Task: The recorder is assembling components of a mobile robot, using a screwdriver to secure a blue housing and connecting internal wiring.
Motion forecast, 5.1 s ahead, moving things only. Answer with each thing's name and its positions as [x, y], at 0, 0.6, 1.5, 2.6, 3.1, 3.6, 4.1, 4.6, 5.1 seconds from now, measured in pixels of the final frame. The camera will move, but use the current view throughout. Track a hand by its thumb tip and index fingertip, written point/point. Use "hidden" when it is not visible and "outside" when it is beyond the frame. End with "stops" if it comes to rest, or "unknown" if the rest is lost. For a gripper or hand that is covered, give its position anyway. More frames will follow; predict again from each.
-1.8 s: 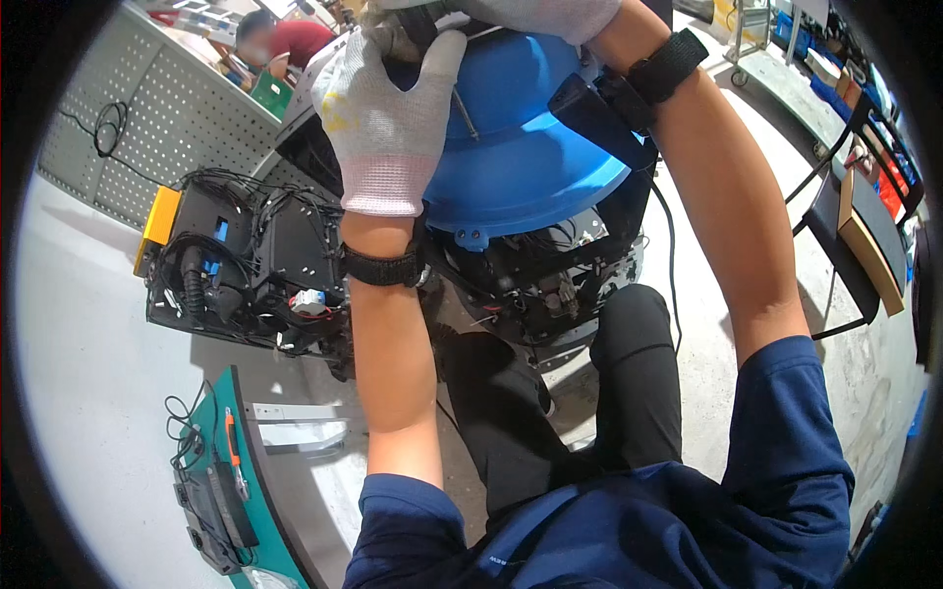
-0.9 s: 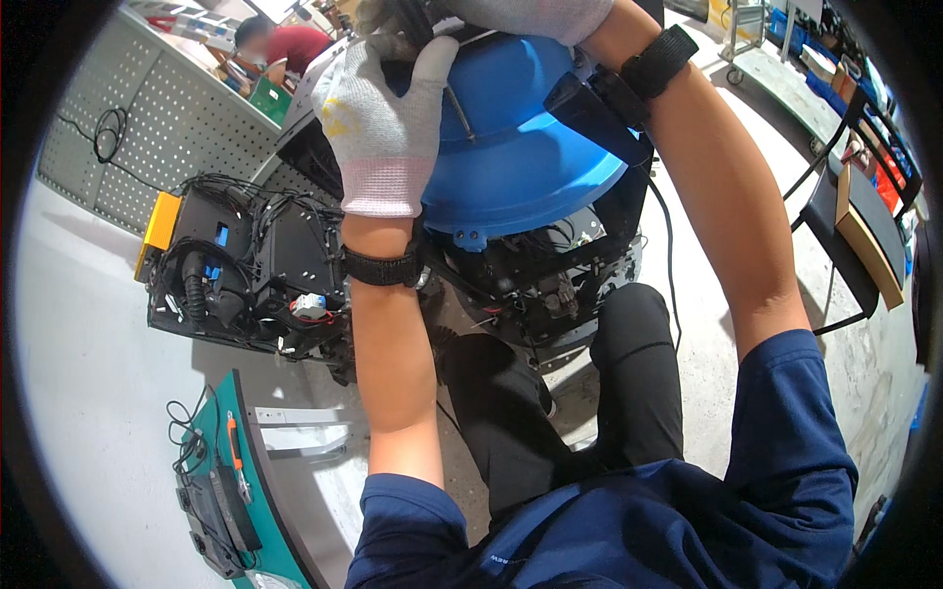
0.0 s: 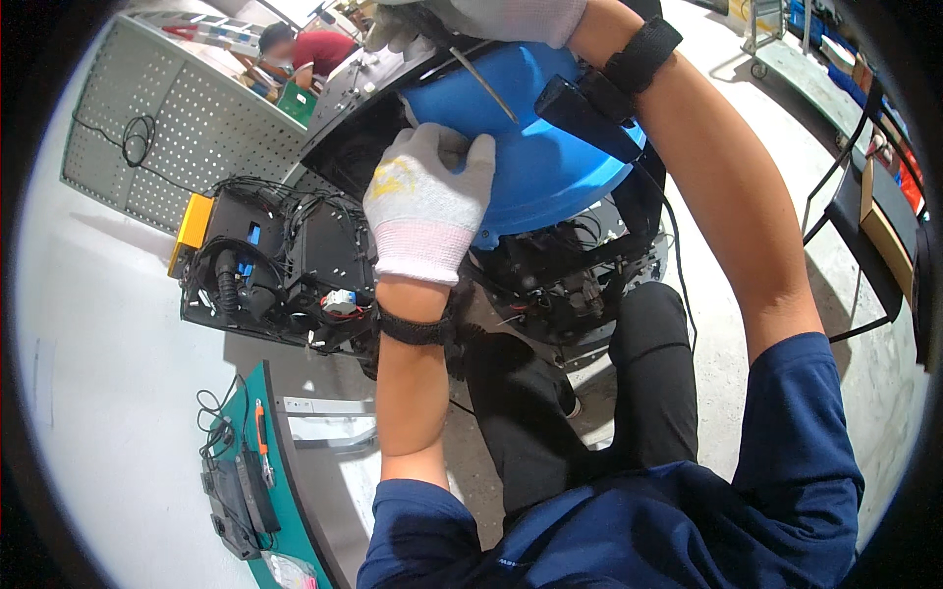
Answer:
black-handled screwdriver: [451, 49] [445, 51] [449, 49] [449, 48] [448, 48] [449, 51] [440, 60] [439, 66] [438, 68]
left hand: [478, 143]/[455, 151] [481, 135]/[450, 147] [477, 138]/[451, 149] [472, 134]/[441, 148] [480, 132]/[451, 142] [485, 130]/[453, 146] [460, 152]/[453, 138] [472, 158]/[469, 131] [473, 158]/[469, 133]
right hand: outside/[355, 14] outside/[342, 22] outside/[375, 18] outside/[370, 19] outside/[364, 17] outside/[353, 11] [375, 8]/[379, 24] stops

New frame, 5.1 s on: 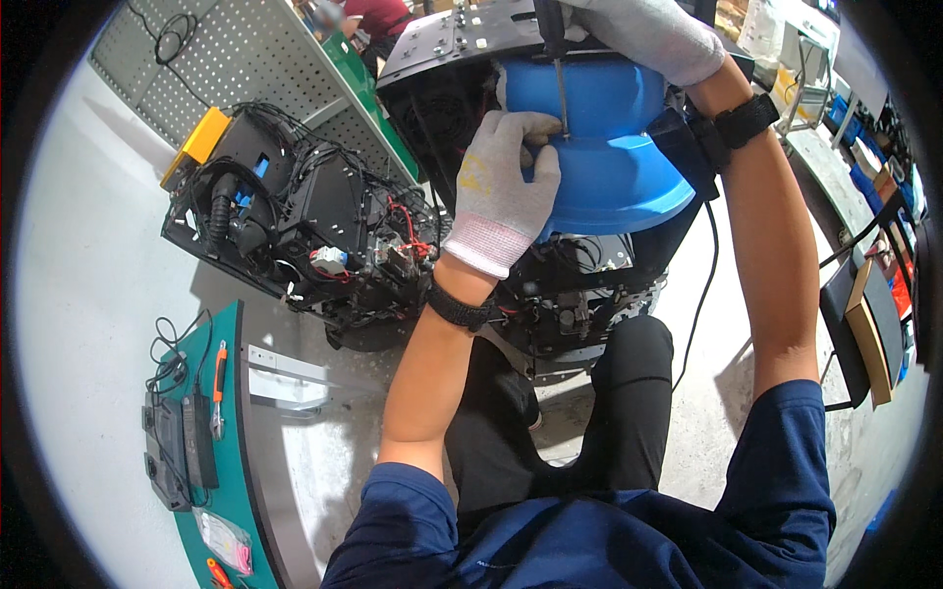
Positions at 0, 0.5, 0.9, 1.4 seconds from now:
left hand: [544, 150]/[547, 125] [561, 124]/[541, 99] [564, 91]/[551, 93] [560, 93]/[521, 99]

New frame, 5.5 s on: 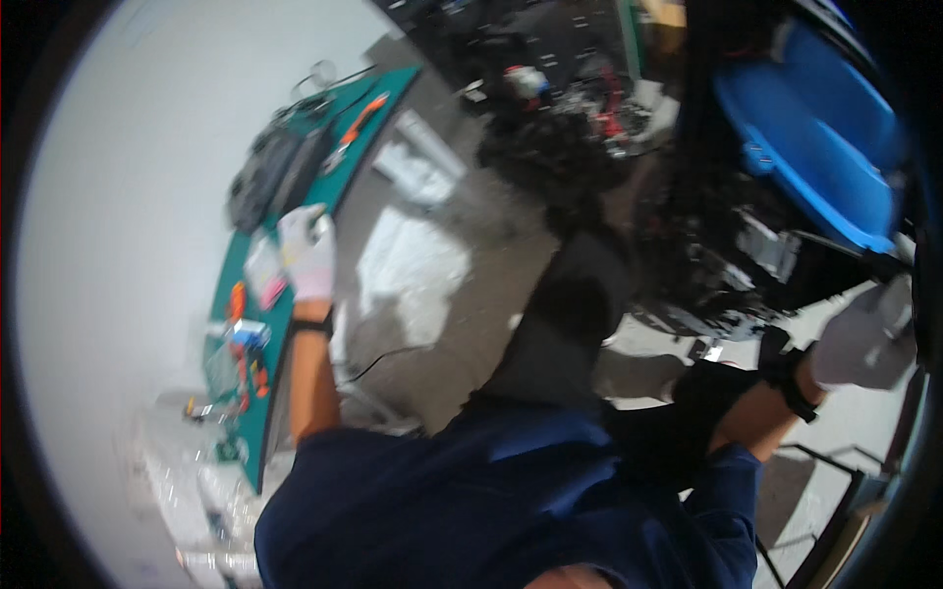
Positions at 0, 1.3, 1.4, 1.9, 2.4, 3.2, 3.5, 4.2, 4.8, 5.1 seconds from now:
left hand: [323, 220]/[322, 210] [841, 146]/[882, 131] [842, 150]/[881, 141] unknown

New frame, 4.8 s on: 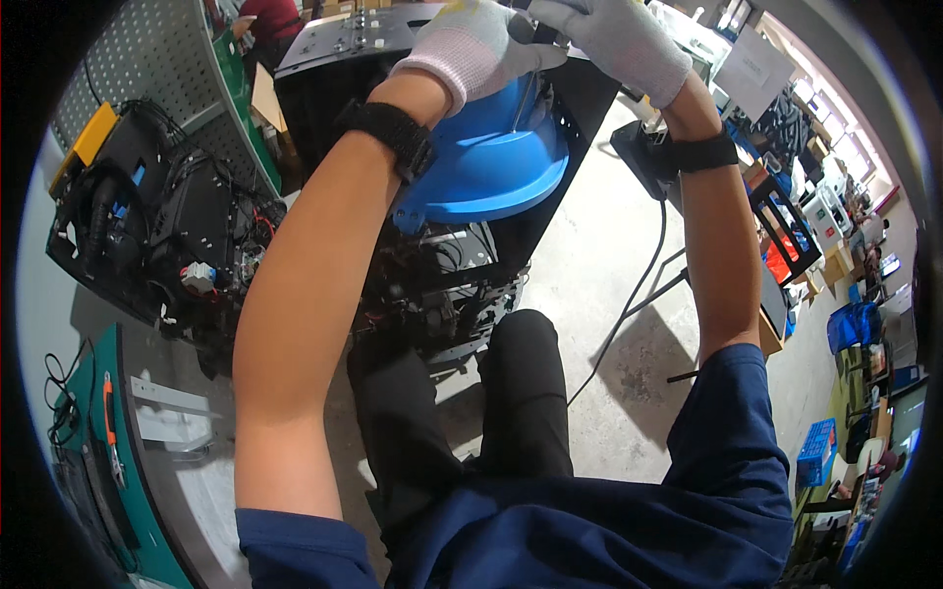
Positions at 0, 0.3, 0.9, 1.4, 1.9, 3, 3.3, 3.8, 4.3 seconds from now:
black-handled screwdriver: [536, 47] [534, 45] [533, 58] [529, 85] [536, 59] [528, 54] [539, 51] stops
left hand: [552, 57]/[519, 41] [551, 55]/[516, 38] [518, 56]/[500, 35] [505, 54]/[501, 39] [526, 60]/[518, 30] [548, 64]/[529, 53] [567, 65]/[525, 43] [566, 82]/[522, 50] [551, 78]/[516, 39]
right hand: [541, 8]/[539, 15] [537, 15]/[522, 18] [529, 10]/[525, 5] outside/[477, 4] outside outside/[469, 7] outside/[505, 5] [543, 14]/[545, 21] [559, 6]/[527, 10]

